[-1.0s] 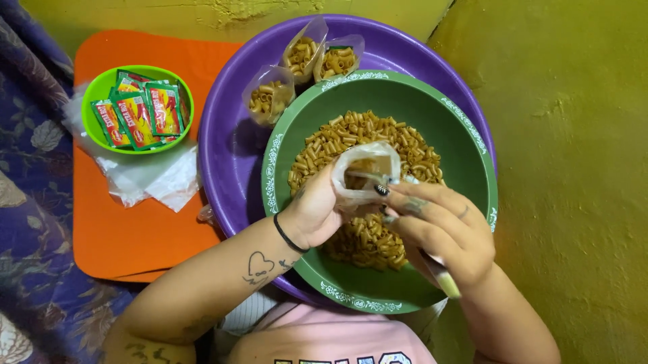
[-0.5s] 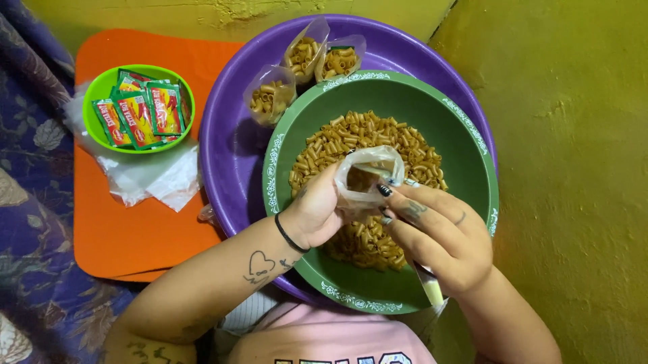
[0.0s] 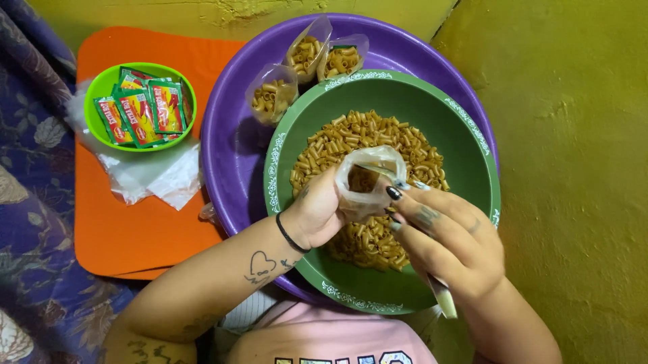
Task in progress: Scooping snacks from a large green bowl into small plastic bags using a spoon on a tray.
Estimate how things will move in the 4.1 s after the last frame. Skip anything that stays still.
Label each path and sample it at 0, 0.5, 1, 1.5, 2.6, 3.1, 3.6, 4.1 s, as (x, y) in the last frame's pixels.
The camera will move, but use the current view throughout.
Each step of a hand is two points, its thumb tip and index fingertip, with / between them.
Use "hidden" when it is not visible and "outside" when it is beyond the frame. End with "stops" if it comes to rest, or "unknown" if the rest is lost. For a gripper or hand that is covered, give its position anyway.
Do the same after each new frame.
clear plastic snack bag: (369, 181) (366, 181) (361, 176) (355, 175) (360, 179) (359, 177) (359, 179) (372, 187)
metal spoon: (416, 246) (416, 245) (407, 235) (416, 248) (399, 247) (401, 245) (398, 246) (433, 165)
left hand: (354, 168)/(380, 168) (348, 164)/(377, 166) (340, 157)/(369, 157) (334, 146)/(363, 156) (341, 159)/(369, 158) (340, 157)/(368, 156) (330, 148)/(364, 154) (356, 150)/(373, 160)
right hand: (396, 224)/(402, 227) (396, 226)/(401, 228) (386, 234)/(389, 223) (390, 240)/(397, 236) (376, 236)/(384, 233) (382, 242)/(383, 229) (376, 242)/(382, 229) (410, 170)/(405, 160)

